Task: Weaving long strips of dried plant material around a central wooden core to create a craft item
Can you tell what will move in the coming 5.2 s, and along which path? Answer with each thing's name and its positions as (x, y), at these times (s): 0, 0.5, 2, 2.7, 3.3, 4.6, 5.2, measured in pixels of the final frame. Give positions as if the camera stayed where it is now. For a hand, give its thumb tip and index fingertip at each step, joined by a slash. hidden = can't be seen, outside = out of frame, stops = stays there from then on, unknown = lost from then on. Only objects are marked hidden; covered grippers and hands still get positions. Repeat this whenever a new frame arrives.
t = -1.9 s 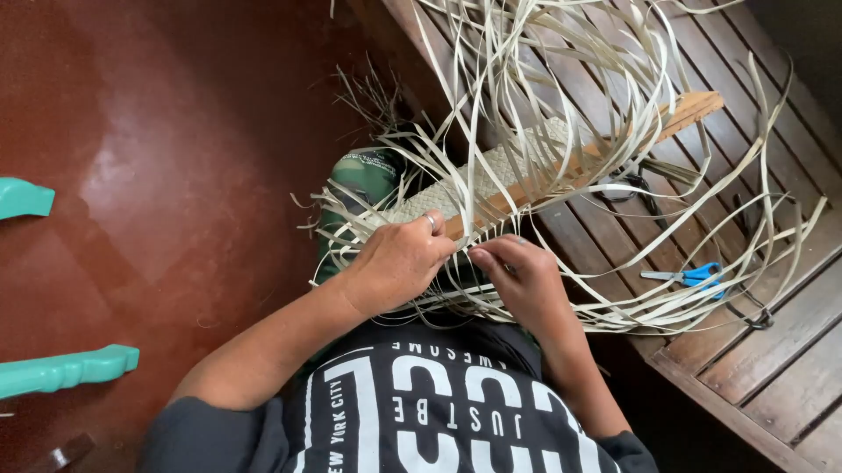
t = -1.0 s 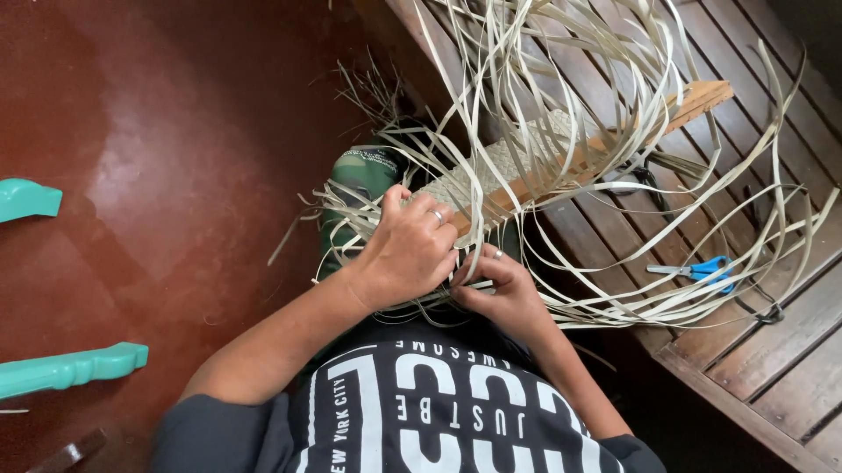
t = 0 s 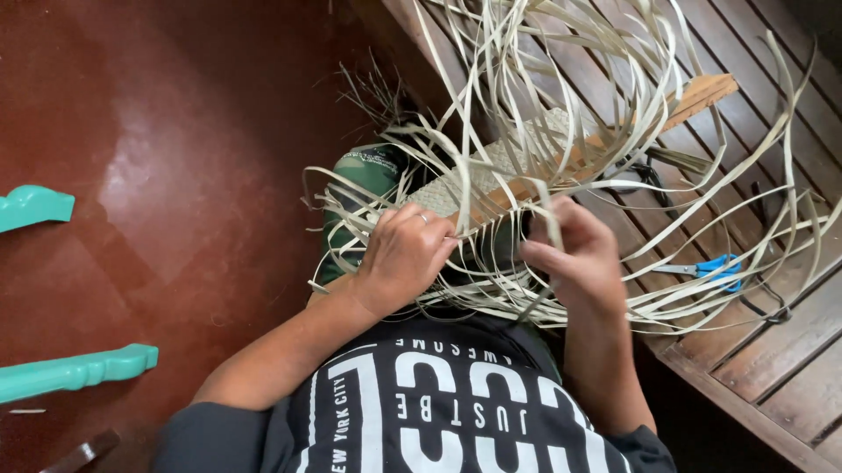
left hand: (453, 241)/(449, 238) (450, 237)/(454, 237) (460, 233)/(456, 237) (466, 234)/(456, 238) (469, 235)/(462, 229) (428, 212)/(457, 219) (409, 229)/(401, 234)
right hand: (516, 253)/(541, 244) (472, 274)/(482, 269) (486, 222)/(492, 229) (469, 262)/(486, 275) (541, 257)/(575, 204) (491, 247)/(494, 249) (454, 238)/(468, 176)

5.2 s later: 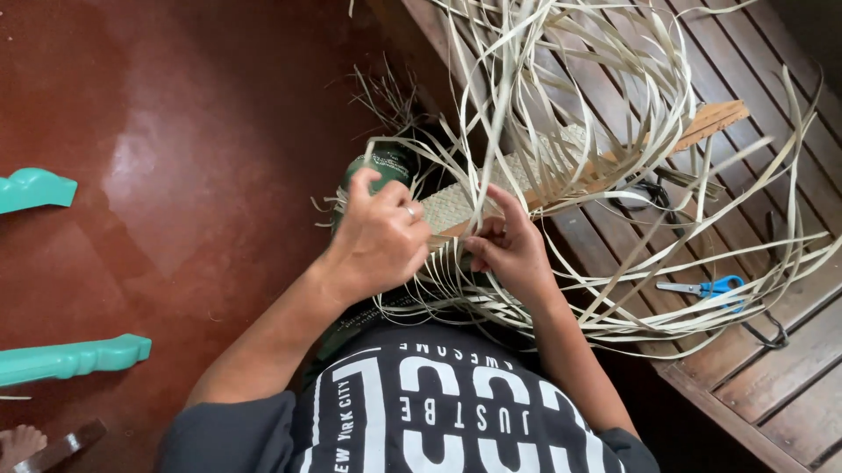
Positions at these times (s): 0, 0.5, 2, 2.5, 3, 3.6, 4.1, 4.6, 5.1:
left hand: (426, 233)/(416, 238) (461, 238)/(457, 233) (399, 210)/(397, 189) (486, 255)/(528, 240) (427, 178)/(425, 187) (459, 231)/(447, 220) (458, 241)/(447, 243) (461, 246)/(453, 251) (447, 206)/(456, 228)
right hand: (468, 245)/(485, 184) (512, 199)/(540, 141) (474, 233)/(477, 223) (475, 222)/(479, 224) (468, 227)/(471, 226) (473, 229)/(475, 218) (483, 248)/(467, 250) (472, 243)/(470, 227) (481, 279)/(474, 271)

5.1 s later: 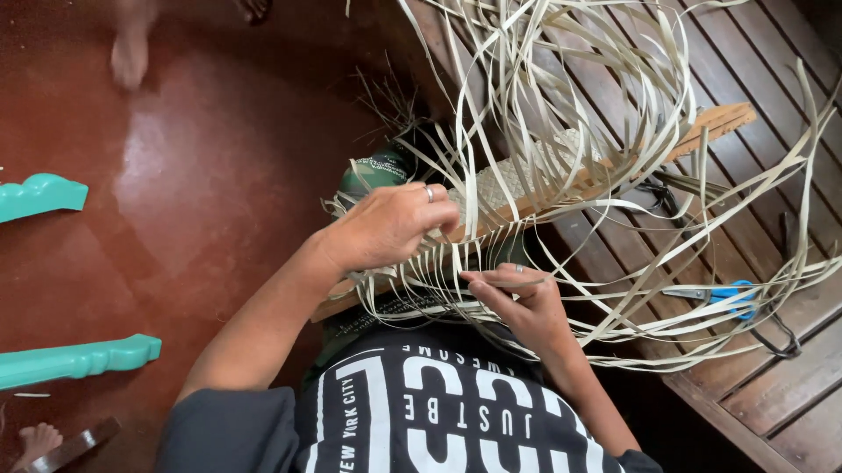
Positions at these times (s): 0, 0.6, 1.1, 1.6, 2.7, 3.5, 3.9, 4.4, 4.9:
left hand: (437, 213)/(447, 235) (457, 243)/(451, 246) (458, 242)/(449, 247) (457, 248)/(466, 248) (465, 241)/(462, 249) (474, 245)/(471, 249) (472, 239)/(472, 246) (453, 241)/(470, 249) (464, 235)/(471, 244)
right hand: (473, 287)/(466, 278) (477, 268)/(489, 284) (518, 256)/(519, 260) (478, 232)/(487, 241) (504, 246)/(513, 261) (477, 285)/(479, 284) (479, 282)/(476, 268) (505, 251)/(508, 251) (626, 427)/(591, 394)

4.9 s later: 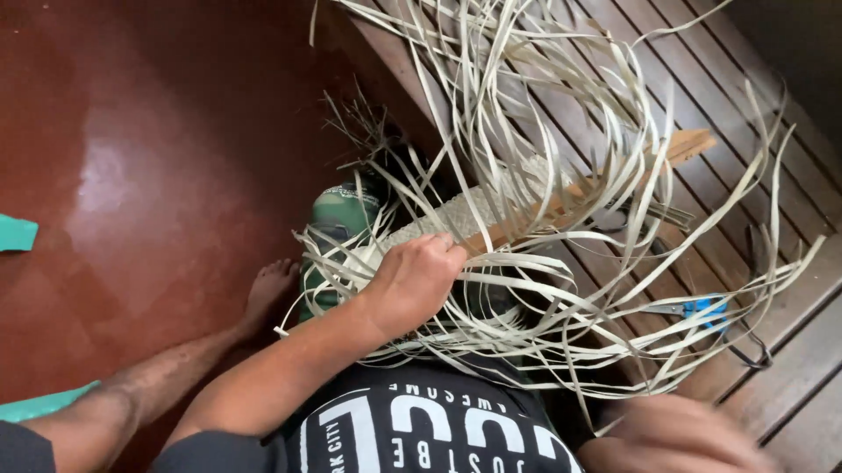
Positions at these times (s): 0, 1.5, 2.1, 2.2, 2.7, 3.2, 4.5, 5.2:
left hand: (438, 266)/(445, 274) (378, 253)/(376, 255) (464, 285)/(430, 282) (468, 286)/(436, 291) (455, 270)/(449, 267) (443, 260)/(431, 223) (304, 223)/(314, 219) (428, 255)/(419, 268)
right hand: outside/(577, 446) (445, 282)/(454, 223) (496, 260)/(488, 243) (475, 275)/(471, 270) (466, 263)/(467, 262) (448, 269)/(453, 268) (452, 270)/(451, 271) (481, 262)/(475, 256)

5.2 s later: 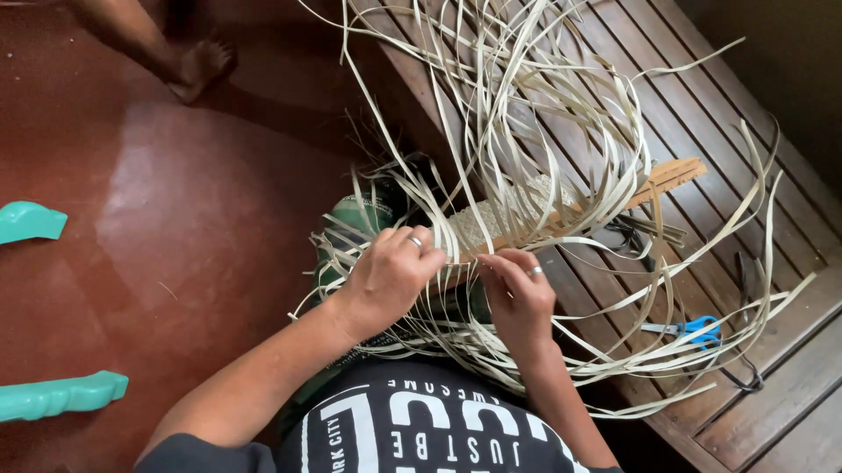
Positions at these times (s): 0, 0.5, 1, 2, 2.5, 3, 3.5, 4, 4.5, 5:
left hand: (434, 255)/(425, 266) (433, 274)/(429, 274) (440, 279)/(436, 280) (420, 257)/(420, 257) (447, 274)/(447, 271) (452, 276)/(458, 275) (458, 280)/(457, 277) (458, 273)/(449, 272) (461, 266)/(449, 269) (462, 268)/(459, 272)
right hand: (482, 264)/(477, 258) (459, 291)/(453, 290) (470, 269)/(476, 279) (430, 308)/(428, 313) (450, 289)/(449, 286) (467, 268)/(466, 268) (452, 328)/(457, 323) (452, 300)/(449, 297) (500, 289)/(518, 285) (480, 281)/(484, 283)

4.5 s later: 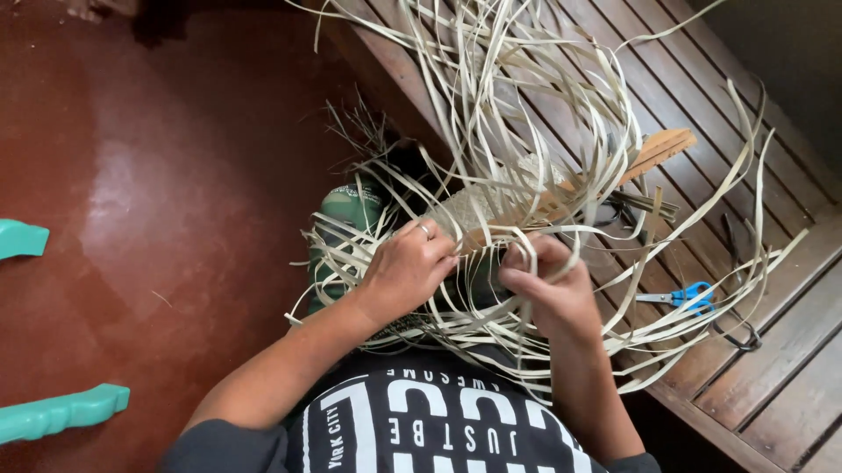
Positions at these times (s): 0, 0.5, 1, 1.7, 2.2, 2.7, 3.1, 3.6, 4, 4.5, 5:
left hand: (456, 257)/(445, 260) (457, 258)/(455, 262) (459, 261)/(460, 268) (456, 256)/(455, 260) (473, 247)/(467, 253) outside/(345, 17) (423, 252)/(451, 248) (386, 241)/(381, 246) (421, 264)/(432, 258) (443, 262)/(426, 260) (466, 272)/(444, 245)
right hand: (497, 278)/(514, 272) (477, 271)/(481, 272) (493, 300)/(503, 296) (532, 282)/(537, 269) (508, 302)/(481, 263) (510, 346)/(524, 357) (472, 262)/(489, 208) (460, 265)/(476, 205) (536, 261)/(535, 236) (600, 272)/(592, 279) (507, 277)/(504, 270)

